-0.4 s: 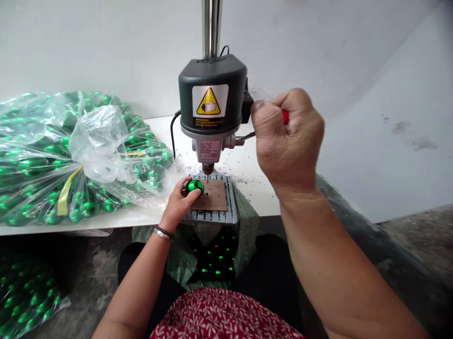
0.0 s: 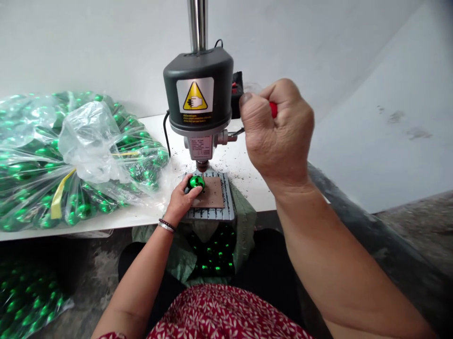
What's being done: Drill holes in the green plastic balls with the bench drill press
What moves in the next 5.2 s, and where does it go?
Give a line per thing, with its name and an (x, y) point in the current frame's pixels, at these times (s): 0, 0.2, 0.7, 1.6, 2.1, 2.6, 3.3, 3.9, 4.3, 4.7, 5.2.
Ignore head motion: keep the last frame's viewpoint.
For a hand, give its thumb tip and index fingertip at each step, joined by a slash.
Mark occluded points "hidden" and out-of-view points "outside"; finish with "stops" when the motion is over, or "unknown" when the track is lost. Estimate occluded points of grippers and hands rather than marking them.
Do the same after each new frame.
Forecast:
drill press feed lever with red knob: (273, 110) (271, 109) (271, 109) (272, 128) (267, 149) (261, 164) (273, 97) (276, 99) (274, 101) (273, 100) (272, 96)
shiny green plastic ball: (196, 184) (198, 185) (204, 188) (205, 187) (205, 188) (205, 188) (202, 201) hidden hidden hidden hidden
shiny green plastic ball: hidden hidden hidden hidden hidden hidden hidden hidden (147, 190) (169, 204) (197, 186)
left hand: (200, 187)/(194, 174) (201, 189)/(196, 175) (206, 196)/(203, 179) (208, 197)/(203, 179) (208, 196)/(203, 179) (209, 197)/(203, 180) (200, 214)/(201, 191) (147, 184)/(150, 184) (155, 192)/(148, 179) (161, 206)/(167, 189) (201, 189)/(198, 182)
right hand: (247, 92)/(261, 117) (249, 89)/(261, 116) (245, 92)/(260, 118) (249, 111)/(257, 134) (244, 134)/(250, 148) (243, 148)/(248, 159) (245, 84)/(258, 106) (246, 87)/(254, 107) (249, 86)/(258, 109) (248, 87)/(258, 110) (242, 84)/(262, 104)

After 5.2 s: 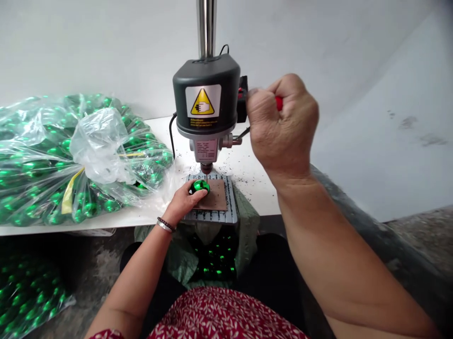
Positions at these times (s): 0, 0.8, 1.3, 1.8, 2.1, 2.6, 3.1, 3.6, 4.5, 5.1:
drill press feed lever with red knob: (278, 103) (279, 101) (279, 116) (279, 120) (279, 119) (279, 119) (279, 120) (279, 119) (277, 134) (270, 160)
left hand: (205, 191)/(202, 184) (210, 195)/(205, 180) (210, 198)/(205, 181) (208, 194)/(207, 184) (207, 192)/(209, 185) (208, 192)/(209, 185) (203, 194)/(205, 187) (204, 195)/(202, 182) (212, 200)/(212, 185) (212, 200)/(213, 188)
right hand: (249, 90)/(268, 110) (250, 88)/(269, 110) (253, 100)/(262, 121) (252, 103)/(258, 126) (253, 100)/(258, 125) (253, 99)/(264, 124) (256, 101)/(264, 126) (253, 104)/(265, 124) (250, 117)/(261, 135) (247, 146)/(255, 158)

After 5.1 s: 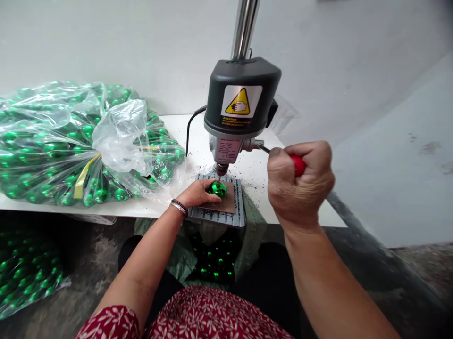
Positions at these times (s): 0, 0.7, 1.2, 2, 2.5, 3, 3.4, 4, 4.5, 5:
drill press feed lever with red knob: (297, 166) (314, 126) (318, 104) (319, 103) (317, 101) (317, 101) (317, 101) (312, 137) (298, 162) (285, 182)
shiny green plastic ball: hidden hidden hidden (170, 201) (205, 188) (211, 187) (216, 190) stops
left hand: (221, 201)/(223, 189) (221, 202)/(222, 188) (159, 196)/(169, 194) (175, 210)/(173, 193) (207, 187)/(208, 186) (217, 189)/(213, 183) (220, 196)/(216, 181) stops
right hand: (275, 149)/(281, 162) (281, 116)/(289, 135) (289, 91)/(294, 113) (289, 87)/(300, 111) (285, 85)/(305, 110) (283, 85)/(307, 108) (284, 86)/(307, 109) (282, 121)/(294, 138) (276, 147)/(279, 159) (266, 171)/(268, 178)

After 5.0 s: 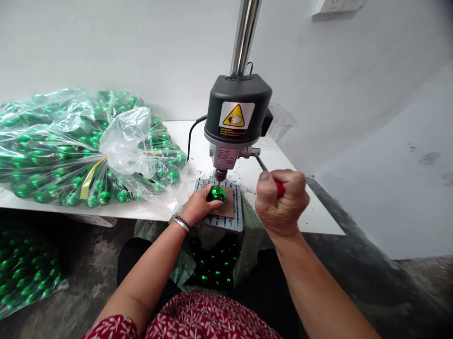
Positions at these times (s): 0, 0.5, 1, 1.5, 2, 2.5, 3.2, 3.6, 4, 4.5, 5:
drill press feed lever with red knob: (279, 188) (306, 112) (310, 114) (309, 115) (308, 115) (307, 112) (307, 112) (308, 115) (307, 115) (304, 101) (304, 101)
shiny green plastic ball: hidden hidden hidden (162, 189) (193, 210) (206, 195) (214, 194) (212, 191) (211, 190) (215, 196) (213, 192)
left hand: (220, 204)/(217, 187) (216, 214)/(221, 195) (159, 186)/(165, 184) (167, 195)/(163, 179) (190, 205)/(193, 199) (210, 202)/(203, 188) (217, 204)/(216, 188) (217, 198)/(214, 186) (216, 194)/(211, 184) (219, 205)/(216, 187) (217, 198)/(215, 187)
right hand: (262, 178)/(264, 184) (277, 94)/(286, 117) (279, 95)/(282, 121) (277, 92)/(287, 122) (278, 99)/(291, 121) (278, 96)/(295, 120) (280, 97)/(295, 121) (281, 100)/(298, 122) (281, 98)/(298, 120) (283, 88)/(295, 111) (283, 87)/(297, 110)

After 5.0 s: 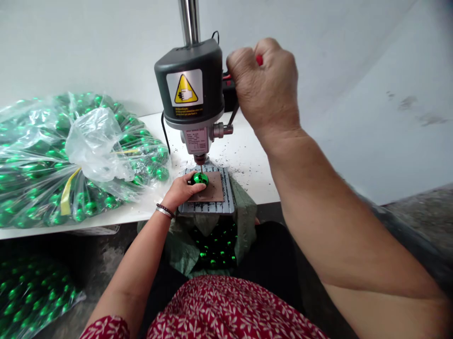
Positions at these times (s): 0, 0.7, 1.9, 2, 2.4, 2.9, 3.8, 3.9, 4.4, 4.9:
drill press feed lever with red knob: (259, 60) (263, 109) (252, 163) (250, 168) (265, 89) (264, 89) (264, 92) (263, 92) (262, 91) (259, 80)
shiny green plastic ball: (200, 181) (204, 183) (204, 182) (204, 183) (204, 198) hidden hidden hidden hidden hidden
shiny green plastic ball: hidden hidden hidden hidden hidden hidden (180, 203) (184, 199) (193, 186) (196, 181)
left hand: (205, 186)/(202, 175) (209, 191)/(203, 173) (209, 191)/(207, 180) (209, 191)/(207, 180) (201, 210)/(207, 187) (152, 181)/(158, 175) (179, 203)/(176, 193) (180, 195)/(182, 189) (199, 190)/(190, 178) (201, 185)/(196, 175)
right hand: (235, 49)/(253, 73) (235, 99)/(249, 114) (233, 153)/(241, 160) (233, 154)/(241, 161) (234, 79)/(248, 96) (229, 74)/(246, 98) (236, 83)/(247, 101) (235, 82)/(246, 100) (234, 81)/(250, 97) (231, 73)/(256, 91)

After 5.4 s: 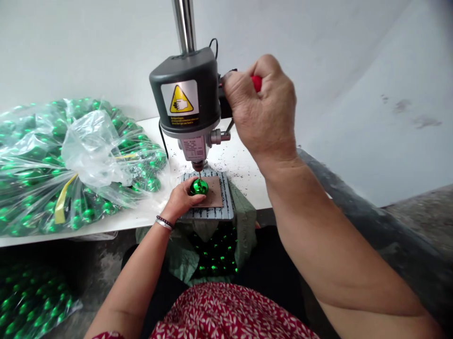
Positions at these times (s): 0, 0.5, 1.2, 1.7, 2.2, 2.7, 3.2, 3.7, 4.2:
drill press feed lever with red knob: (256, 83) (261, 94) (257, 92) (259, 92) (259, 93) (258, 138) (254, 154) (247, 175) (262, 84)
shiny green plastic ball: (199, 188) (200, 188) (198, 183) (199, 183) (203, 186) (203, 187) (203, 188) (203, 187) (207, 206)
left hand: (204, 196)/(200, 178) (204, 196)/(202, 180) (200, 190)/(202, 178) (201, 191)/(202, 182) (206, 197)/(206, 181) (207, 198)/(208, 184) (207, 198)/(208, 185) (207, 198)/(207, 183) (202, 223)/(208, 196)
right hand: (226, 73)/(249, 92) (227, 80)/(245, 102) (228, 83)/(248, 99) (227, 83)/(250, 98) (227, 82)/(248, 99) (232, 125)/(245, 136) (234, 143)/(243, 152) (231, 164)/(237, 169) (234, 72)/(246, 95)

